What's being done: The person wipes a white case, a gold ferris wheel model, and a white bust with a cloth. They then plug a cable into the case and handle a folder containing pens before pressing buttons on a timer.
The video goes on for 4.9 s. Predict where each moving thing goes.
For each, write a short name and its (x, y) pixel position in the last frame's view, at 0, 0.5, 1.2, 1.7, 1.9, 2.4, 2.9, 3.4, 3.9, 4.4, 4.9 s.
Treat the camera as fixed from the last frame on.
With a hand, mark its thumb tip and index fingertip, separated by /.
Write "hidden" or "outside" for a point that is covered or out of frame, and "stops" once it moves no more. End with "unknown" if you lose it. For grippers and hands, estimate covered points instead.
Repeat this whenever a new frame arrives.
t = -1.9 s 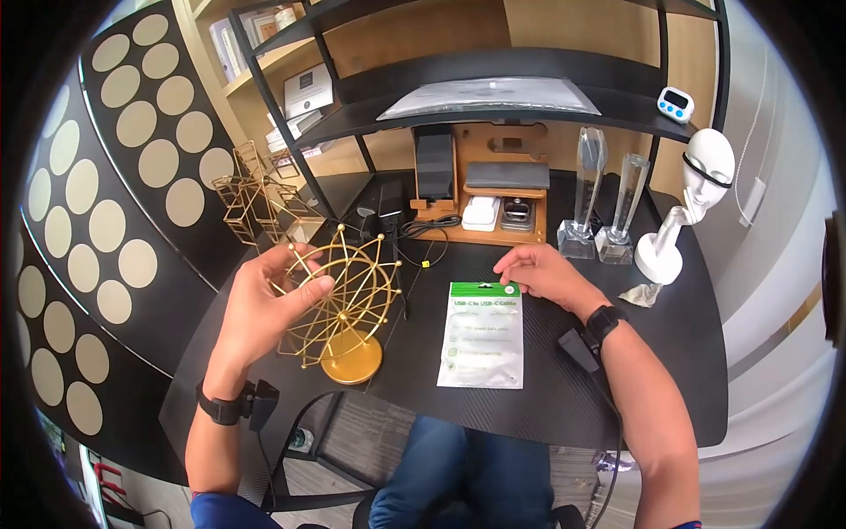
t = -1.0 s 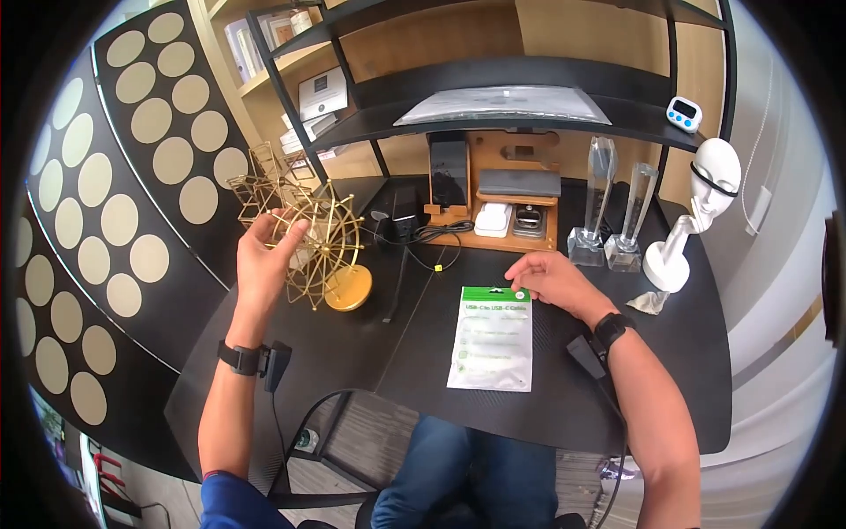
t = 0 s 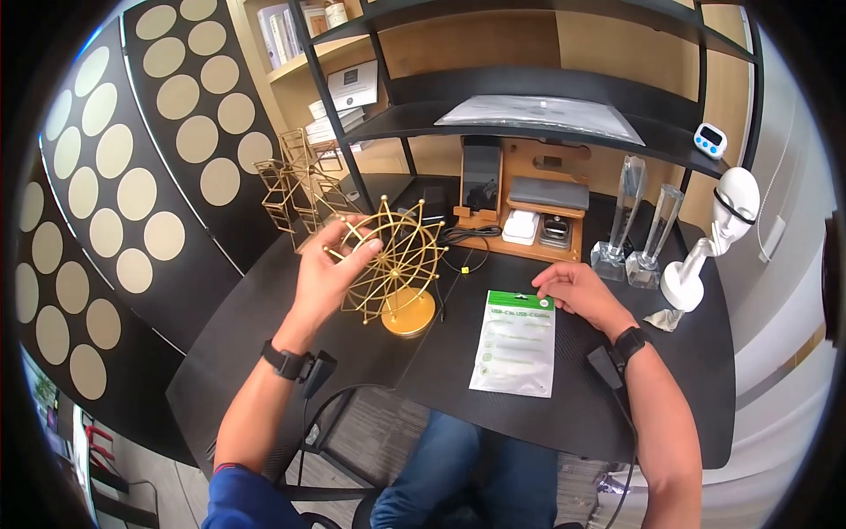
gold ferris wheel model: (395, 270) (395, 262) (410, 254) (408, 256) (409, 255) (406, 254) (412, 251) (408, 249) (408, 256) stops
small pale gray cloth: (664, 320) (664, 320) (664, 320) (664, 320) (664, 320) (664, 320) (637, 327) (444, 226) (396, 202) (398, 209) (386, 212)
left hand: (375, 245)/(362, 219) (378, 276)/(360, 237) (384, 268)/(384, 238) (366, 276)/(387, 251) (339, 262)/(384, 251) (350, 265)/(384, 252) (355, 265)/(387, 253) (377, 273)/(391, 252) (380, 274)/(391, 253) (384, 275)/(393, 253) (390, 276)/(401, 253)
right hand: (543, 291)/(536, 287) (544, 291)/(535, 287) (542, 290)/(535, 286) (544, 293)/(534, 288) (547, 287)/(536, 285) (636, 268)/(640, 259) (650, 324)/(647, 317) (469, 230)/(468, 211) (416, 195)/(418, 192) (420, 207)/(421, 197) (409, 206)/(410, 195)

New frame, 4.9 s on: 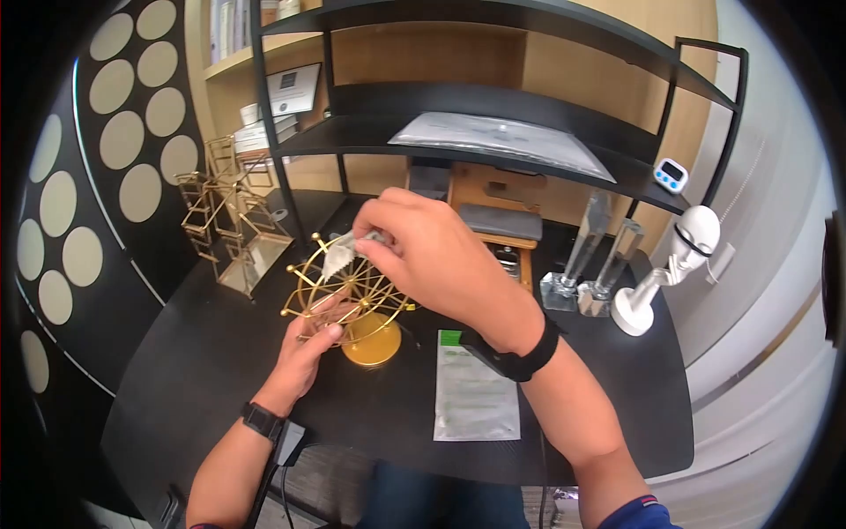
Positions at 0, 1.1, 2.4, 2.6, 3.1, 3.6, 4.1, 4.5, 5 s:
gold ferris wheel model: (353, 298) (356, 288) (359, 277) (359, 282) (356, 299) stops
small pale gray cloth: (340, 254) (349, 318) (303, 319) (296, 319) (360, 253) (362, 257) (370, 258) (381, 237) (381, 252)
left hand: (339, 324)/(344, 292) (337, 326)/(345, 296) (342, 335)/(340, 312) (343, 333)/(344, 313) (354, 334)/(352, 298) (354, 335)/(353, 298) (354, 338)/(354, 300) (352, 335)/(351, 298) (338, 318)/(347, 297)
right hand: (369, 248)/(371, 234) (364, 312)/(365, 300) (323, 335)/(320, 322) (323, 355)/(316, 343) (395, 235)/(394, 225) (375, 239)/(381, 214) (378, 236)/(381, 219) (404, 212)/(392, 196) (399, 232)/(377, 225)

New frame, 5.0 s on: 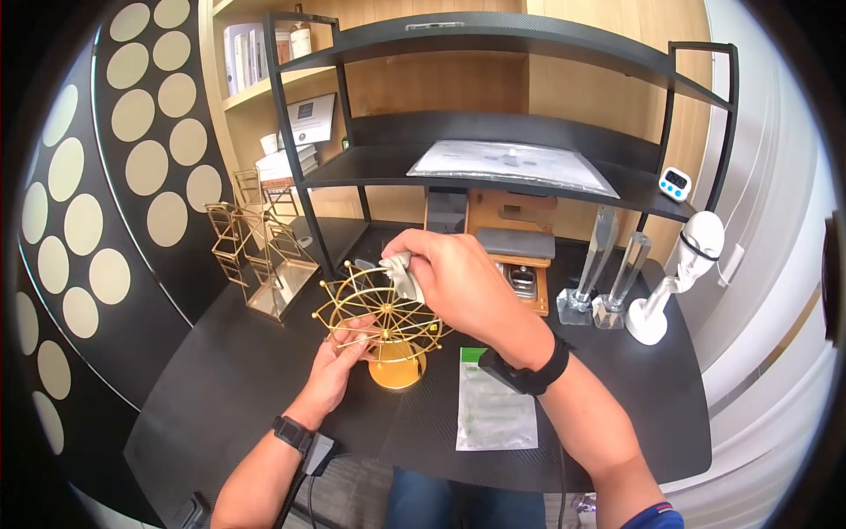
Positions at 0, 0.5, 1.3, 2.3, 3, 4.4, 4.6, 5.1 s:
small pale gray cloth: (402, 276) (401, 284) (395, 301) (390, 295) (394, 314) (387, 272) (388, 268) (390, 257)
left hand: (364, 337)/(372, 318) (357, 332)/(372, 325) (355, 329)/(375, 332) (366, 349)/(358, 304) stops
right hand: (418, 258)/(397, 252) (423, 266)/(406, 257) (414, 289)/(391, 278) (411, 287)/(405, 275) (411, 308)/(401, 300) (403, 271)/(393, 264) (406, 303)/(401, 305) (401, 260)/(396, 255)

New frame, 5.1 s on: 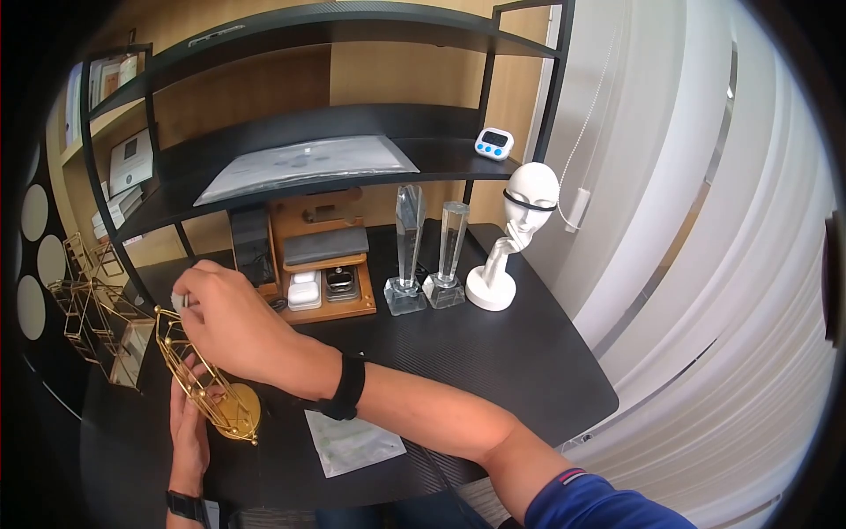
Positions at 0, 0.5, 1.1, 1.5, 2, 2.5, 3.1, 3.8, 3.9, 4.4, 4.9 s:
gold ferris wheel model: (208, 380) (208, 379) (208, 381) (208, 382) (207, 382) (207, 384) (230, 432) (201, 378) (188, 362) (227, 424) (218, 399)
small pale gray cloth: (180, 304) (178, 316) (177, 330) (186, 346) (199, 365) (212, 383) (185, 423) (195, 393) (188, 399) (184, 400) (195, 385)
left hand: (190, 390)/(191, 358) (190, 391)/(191, 358) (192, 391)/(193, 359) (192, 392)/(193, 359) (193, 391)/(192, 359) (192, 393)/(193, 359) (187, 401)/(182, 375) (190, 396)/(191, 365) stops
right hand: (189, 305)/(186, 300) (210, 342)/(214, 346) (195, 318)/(193, 321) (227, 354)/(223, 350) (218, 350)/(218, 349) (237, 379)/(235, 366) (185, 370)/(191, 359) (243, 400)/(238, 386) (225, 402)/(228, 389) (195, 380)/(199, 367) (219, 364)/(214, 340)

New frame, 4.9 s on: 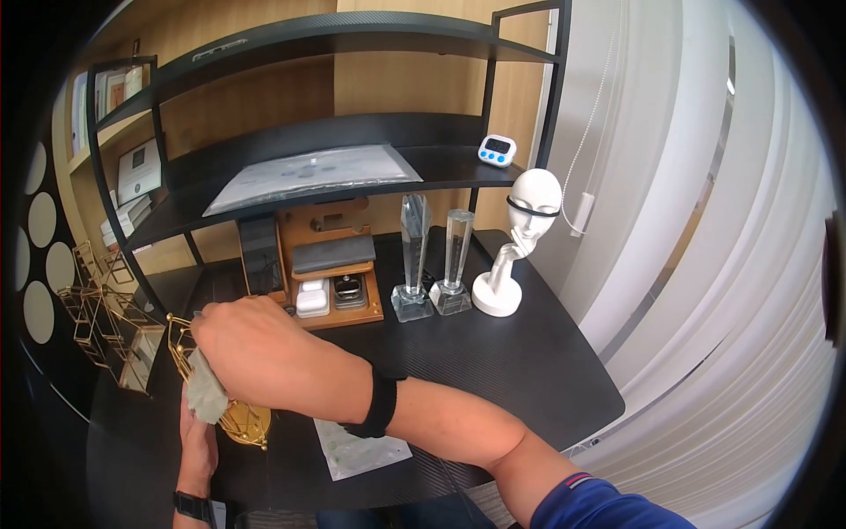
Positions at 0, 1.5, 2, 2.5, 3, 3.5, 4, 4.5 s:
gold ferris wheel model: (227, 403) (192, 349) (197, 367) (190, 366) (206, 371) (205, 357) (209, 360) (209, 380)
small pale gray cloth: (205, 389) hidden (219, 391) (216, 406) (221, 377) (214, 371) (206, 365) (199, 358)
left hand: (205, 404)/(197, 370) (197, 403)/(198, 382) (226, 407)/(216, 377) (228, 408)/(221, 383) (216, 399)/(216, 378) (228, 406)/(222, 385) (231, 413)/(223, 391) (232, 414)/(221, 390)
right hand: (229, 369)/(223, 346) (221, 432)/(208, 413) (236, 377)/(231, 353) (240, 376)/(231, 353) (234, 346)/(231, 323) (238, 382)/(239, 374) (238, 366)/(238, 359) (221, 353)/(221, 340)

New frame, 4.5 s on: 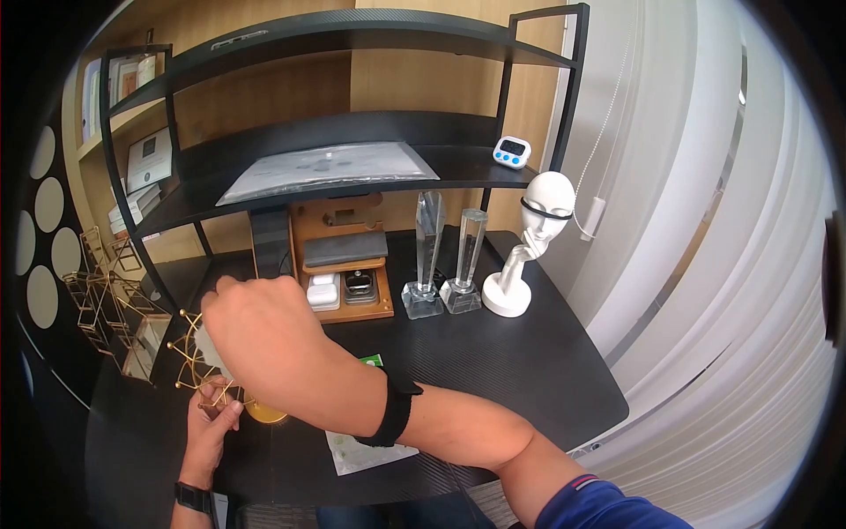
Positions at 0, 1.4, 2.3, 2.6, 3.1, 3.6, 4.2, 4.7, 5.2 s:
gold ferris wheel model: (215, 370) (231, 317) (218, 334) (203, 356) (220, 345) (224, 348) (233, 351) (235, 351) (215, 327)
small pale gray cloth: (209, 348) (199, 387) (226, 396) (200, 373) (243, 398) (241, 365) (252, 352) (263, 339) (236, 408)
right hand: (232, 343)/(232, 330) (224, 384)/(222, 369) (248, 388)/(249, 377) (222, 363)/(222, 350) (251, 374)/(254, 371) (258, 348)/(257, 342) (266, 324)/(266, 325) (272, 306)/(272, 310) (235, 382)/(243, 371)

